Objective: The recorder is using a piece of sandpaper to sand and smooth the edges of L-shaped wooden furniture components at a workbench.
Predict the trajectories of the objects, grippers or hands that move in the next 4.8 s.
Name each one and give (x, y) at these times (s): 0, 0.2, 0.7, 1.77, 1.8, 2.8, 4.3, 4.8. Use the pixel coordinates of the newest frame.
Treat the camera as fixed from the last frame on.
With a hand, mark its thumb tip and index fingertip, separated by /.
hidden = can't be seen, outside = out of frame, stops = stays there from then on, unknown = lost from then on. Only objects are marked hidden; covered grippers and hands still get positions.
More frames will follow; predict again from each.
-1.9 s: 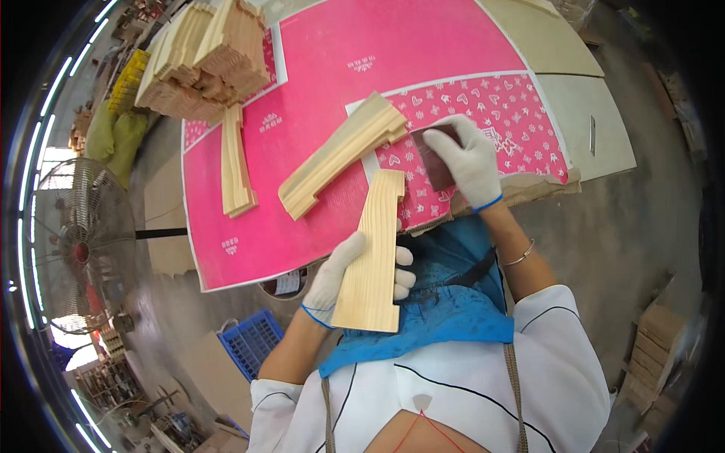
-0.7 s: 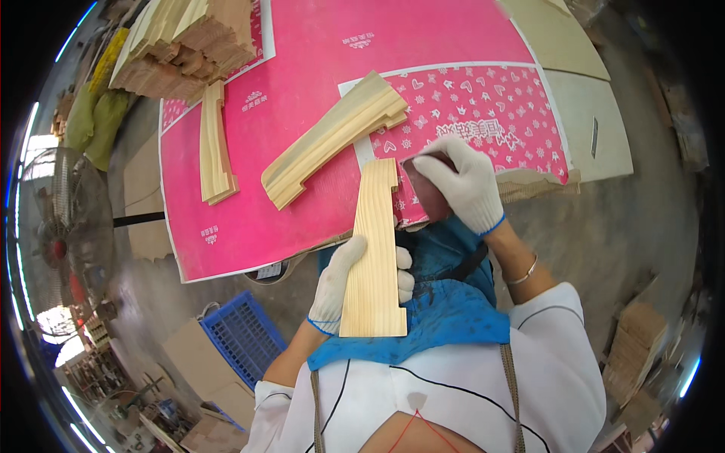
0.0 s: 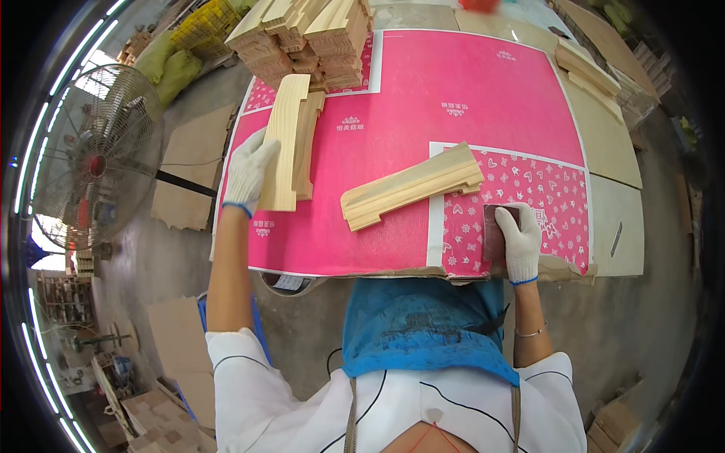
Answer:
dark red sandpaper: (495, 234) (497, 231) (494, 229) (343, 125) (344, 124) (432, 112) (512, 162) (385, 20)
notched pale wooden piece: (284, 142) (295, 144) (302, 139) (302, 141) (303, 140) (299, 149) outside outside
notched pale wooden piece: (306, 147) (306, 147) (306, 147) (306, 147) (306, 147) (307, 152) outside outside
left hand: (276, 142)/(276, 128) (291, 137)/(274, 125) (313, 159)/(278, 119) (314, 165)/(282, 134) (315, 165)/(283, 133) (306, 174)/(276, 137) (353, 17)/outside (347, 30)/outside
right hand: (500, 212)/(499, 211) (504, 210)/(502, 210) (500, 206)/(498, 206) (341, 103)/(346, 102) (339, 104)/(344, 103) (431, 96)/(425, 92) (516, 142)/(506, 139) (380, 6)/(383, 8)

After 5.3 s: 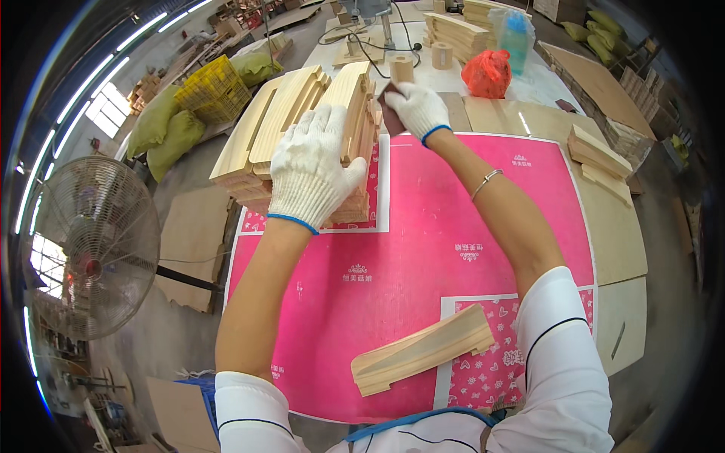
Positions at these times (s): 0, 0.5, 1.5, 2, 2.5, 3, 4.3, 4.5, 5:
dark red sandpaper: (391, 111) (421, 138) (490, 308) (483, 295) (540, 310) (498, 291) (467, 281) (494, 333) (476, 328)
notched pale wooden piece: (340, 110) (344, 110) (340, 126) (340, 126) (340, 126) hidden hidden hidden hidden
notched pale wooden piece: (423, 347) (423, 347) (438, 330) (434, 330) (444, 331) (444, 334) (428, 331) (429, 331) (433, 380)
left hand: (355, 155)/(342, 112) (365, 173)/(345, 118) (433, 348)/(430, 312) (432, 347)/(428, 313) (435, 345)/(433, 320) (448, 352)/(437, 332) (427, 350)/(421, 315) (426, 349)/(419, 314) (416, 400)/(412, 357)
right hand: (388, 92)/(388, 89) (429, 118)/(424, 121) (495, 295)/(494, 289) (488, 287)/(489, 284) (550, 298)/(541, 289) (503, 272)/(498, 263) (473, 274)/(470, 271) (496, 317)/(496, 304) (480, 320)/(472, 313)

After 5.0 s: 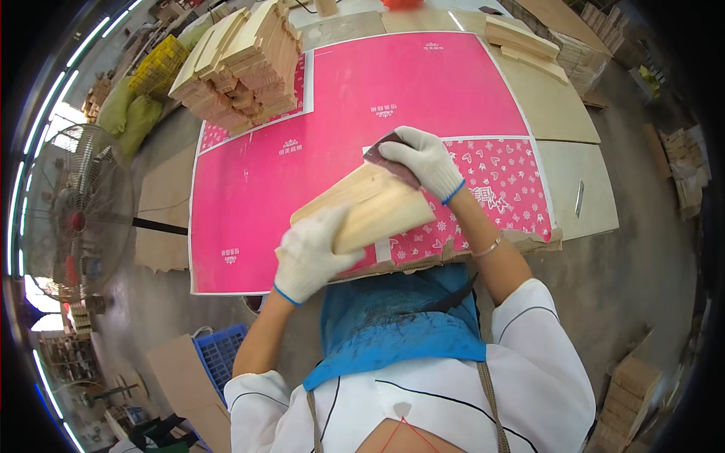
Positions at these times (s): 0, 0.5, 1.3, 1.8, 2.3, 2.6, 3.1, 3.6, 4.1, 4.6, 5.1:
dark red sandpaper: (390, 162) (365, 195) (386, 179) (392, 190) (385, 227) (380, 261) (386, 266) (404, 267) (434, 235) (422, 207) (421, 207)
notched pale wooden piece: (365, 224) (355, 229) (316, 220) (308, 262) (357, 301) (338, 299) (326, 287) (340, 281) (393, 215) (386, 183) (338, 187)
left hand: (355, 251)/(339, 203) (368, 260)/(362, 221) (363, 247)/(359, 215) (340, 242)/(335, 212) (357, 282)/(361, 252) (357, 280)/(359, 251) (354, 275)/(355, 253) (360, 271)/(361, 249) (381, 257)/(374, 245) (382, 229)/(373, 219) (362, 224)/(318, 182)
right hand: (388, 148)/(384, 151) (383, 185)/(378, 175) (384, 156)/(382, 150) (388, 160)/(386, 154) (376, 212)/(382, 204) (377, 245)/(385, 239) (380, 253)/(390, 249) (389, 242)/(397, 236) (418, 208)/(418, 203) (404, 186)/(408, 177) (400, 188)/(400, 174)

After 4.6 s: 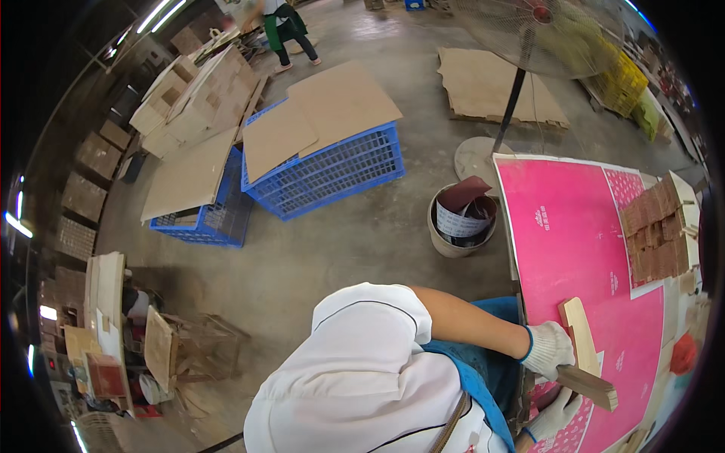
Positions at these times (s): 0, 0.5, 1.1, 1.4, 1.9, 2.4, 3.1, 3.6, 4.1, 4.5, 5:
dark red sandpaper: (547, 399) (555, 404) (574, 359) (601, 353) (581, 375) (548, 388) (585, 385) (563, 427) (589, 389) (581, 414) (577, 402)
notched pale wooden piece: (582, 382) (590, 345) (572, 342) (567, 354) (562, 368) (569, 379) (578, 361) (590, 364) (580, 364) (585, 360) (584, 382)
left hand: (549, 376)/(555, 366) (561, 365)/(593, 324) (579, 335)/(589, 326) (576, 341)/(589, 329) (560, 361)/(572, 364) (577, 366)/(570, 373) (557, 362)/(588, 352) (576, 356)/(596, 352) (558, 361)/(590, 351) (565, 359)/(596, 348) (558, 385)/(561, 379)
right hand: (568, 387)/(570, 386) (575, 391)/(581, 387) (593, 350)/(597, 342) (613, 346)/(617, 339) (596, 364)/(603, 358) (558, 385)/(567, 383) (598, 379)/(594, 383) (580, 426)/(575, 423) (603, 388)/(598, 387) (592, 413)/(593, 411) (599, 395)/(597, 390)

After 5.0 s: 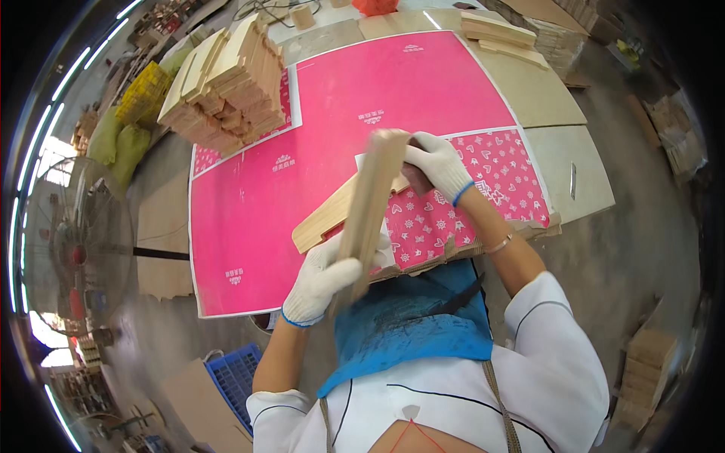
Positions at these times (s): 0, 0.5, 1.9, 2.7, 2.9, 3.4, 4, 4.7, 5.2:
dark red sandpaper: (416, 173) (391, 200) (447, 180) (401, 177) (433, 198) (407, 155) (444, 166) (374, 248) (397, 192)
notched pale wooden piece: (366, 215) (368, 254) (263, 233) (248, 231) stops
notched pale wooden piece: (336, 208) (336, 208) (336, 208) (352, 195) (353, 190) (361, 193) (356, 203) (355, 247) (361, 239)
left hand: (367, 267)/(375, 234) (347, 245)/(383, 246) (250, 241)/(250, 228) (358, 216)/(339, 182) (350, 212)/(335, 182) (364, 226)/(341, 184) (357, 234)/(337, 193) (370, 258)/(367, 242) (353, 273)/(335, 218)
right hand: (401, 146)/(400, 146) (387, 187)/(391, 180) (445, 160)/(443, 160) (400, 162)/(406, 154) (430, 179)/(433, 177) (402, 134)/(404, 137) (437, 148)/(431, 145) (369, 220)/(370, 211) (385, 167)/(386, 163)

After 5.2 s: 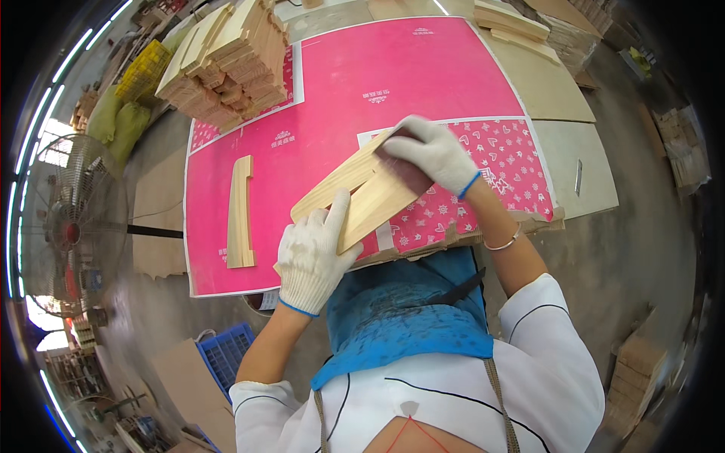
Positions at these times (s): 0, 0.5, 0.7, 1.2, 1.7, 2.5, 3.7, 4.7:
dark red sandpaper: (404, 169) (372, 190) (396, 189) (416, 179) (442, 179) (404, 228) (402, 196) (424, 128)
notched pale wooden piece: (366, 212) (309, 221) (324, 207) (315, 227) (373, 263) (339, 270) (377, 228) (359, 170)
left hand: (353, 250)/(338, 191) (329, 227)/(335, 204) (340, 210)/(343, 188) (349, 233)/(341, 202) (374, 250)/(380, 220) (353, 261)/(352, 237) (362, 228)/(368, 211) (360, 200)/(340, 157)
right hand: (394, 142)/(394, 139) (369, 171)/(364, 162) (392, 168)/(392, 162) (415, 154)/(409, 156) (437, 168)/(437, 161) (397, 209)/(405, 208) (391, 187)/(388, 179) (420, 106)/(419, 107)

